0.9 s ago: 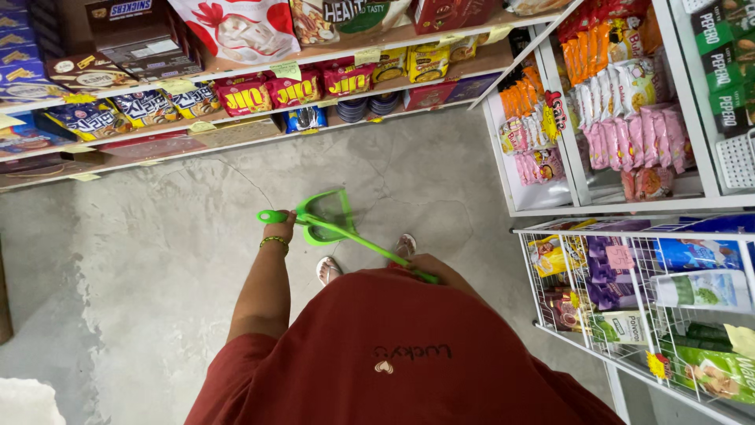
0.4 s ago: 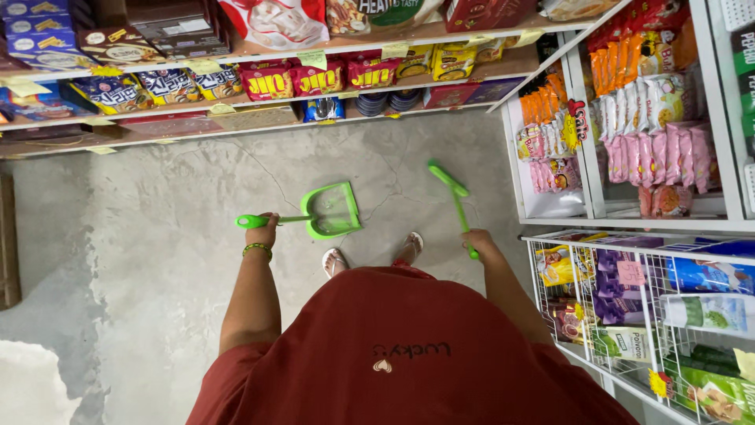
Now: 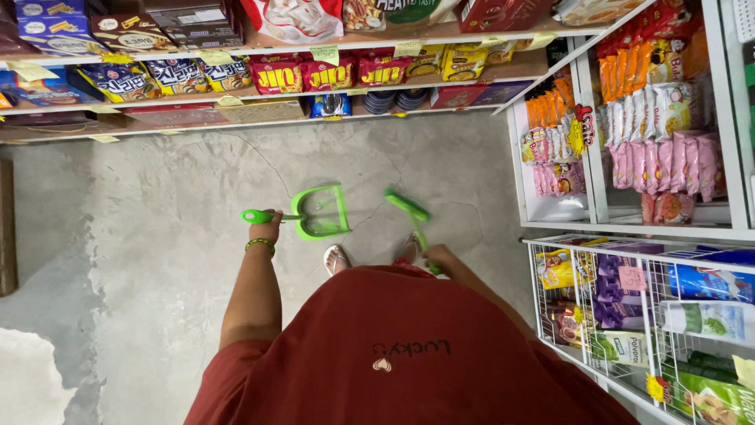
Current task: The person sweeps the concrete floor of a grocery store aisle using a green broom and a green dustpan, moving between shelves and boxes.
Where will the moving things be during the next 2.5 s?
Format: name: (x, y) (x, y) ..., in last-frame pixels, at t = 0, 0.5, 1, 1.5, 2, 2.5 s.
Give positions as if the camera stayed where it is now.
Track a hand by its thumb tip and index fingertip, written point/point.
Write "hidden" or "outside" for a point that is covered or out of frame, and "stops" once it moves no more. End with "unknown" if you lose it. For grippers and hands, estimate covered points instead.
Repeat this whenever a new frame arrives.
green dustpan with long handle: (319, 213) (312, 214) (303, 212) (297, 210) (282, 209) (271, 216)
green broom: (416, 227) (365, 214) (414, 222) (338, 200) (442, 150) (325, 213)
left hand: (282, 209)/(276, 209) (276, 204)/(273, 206) (274, 213)/(270, 213) (269, 211)/(263, 210) (240, 244)/(237, 248) (241, 239)/(238, 245)
right hand: (420, 252)/(422, 253) (416, 245)/(409, 239) (401, 249)/(404, 251) (397, 229)/(391, 224) (436, 163)/(437, 164) (357, 229)/(354, 228)

